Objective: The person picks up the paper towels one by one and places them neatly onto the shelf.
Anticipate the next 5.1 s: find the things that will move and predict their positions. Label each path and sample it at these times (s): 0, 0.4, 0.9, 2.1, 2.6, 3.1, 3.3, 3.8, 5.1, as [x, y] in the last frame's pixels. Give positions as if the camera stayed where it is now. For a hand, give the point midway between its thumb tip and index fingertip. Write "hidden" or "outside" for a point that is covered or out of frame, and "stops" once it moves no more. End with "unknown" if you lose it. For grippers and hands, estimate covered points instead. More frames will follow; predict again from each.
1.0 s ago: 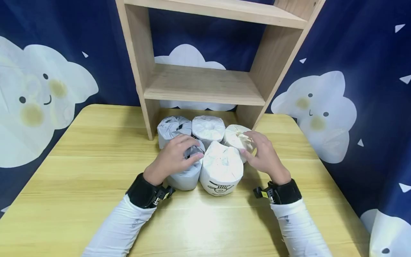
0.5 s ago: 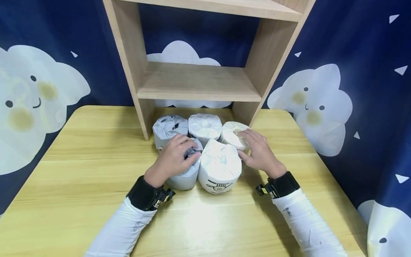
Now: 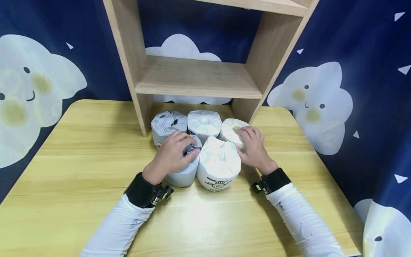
cream paper roll with brown band: [234, 134] [234, 135] [236, 134] [247, 130] [251, 129] [251, 126] [251, 124] [251, 121] [255, 110]
right hand: [235, 140] [235, 140] [236, 140] [249, 133] [254, 132] [255, 130] [255, 128] [256, 124] [259, 112]

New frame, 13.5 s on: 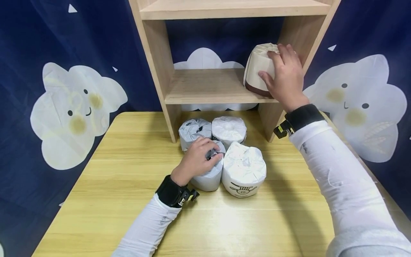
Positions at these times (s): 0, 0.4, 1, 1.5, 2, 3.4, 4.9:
right hand: [266, 60] [267, 61] [271, 69] [267, 88] [260, 110] [242, 179] [242, 178]

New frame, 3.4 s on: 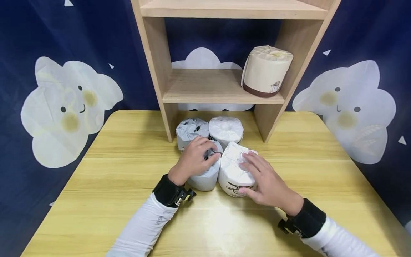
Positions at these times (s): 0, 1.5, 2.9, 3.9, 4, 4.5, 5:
white paper roll with black logo: [239, 170] [239, 170] [241, 169] [242, 165] [242, 164] [243, 162] [244, 160]
right hand: [239, 179] [239, 178] [242, 177] [246, 173] [246, 172] [247, 171] [249, 169]

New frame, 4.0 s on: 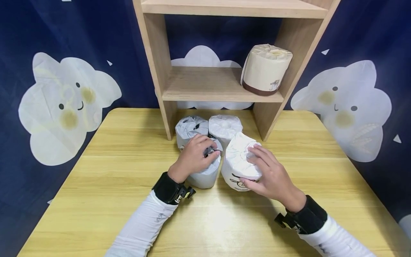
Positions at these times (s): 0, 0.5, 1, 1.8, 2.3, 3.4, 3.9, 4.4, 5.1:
white paper roll with black logo: [242, 162] [243, 160] [244, 158] [245, 153] [245, 145] [246, 136] [246, 131] [245, 125] [242, 117]
right hand: [246, 170] [247, 168] [249, 166] [250, 161] [250, 154] [253, 145] [252, 139] [250, 134] [247, 125]

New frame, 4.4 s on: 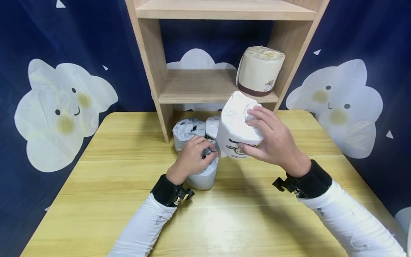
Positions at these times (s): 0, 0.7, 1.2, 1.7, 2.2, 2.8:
white paper roll with black logo: [240, 126] [237, 118] [235, 112] [234, 106] [232, 98] [232, 89]
right hand: [246, 134] [242, 125] [240, 119] [238, 113] [236, 104] [235, 94]

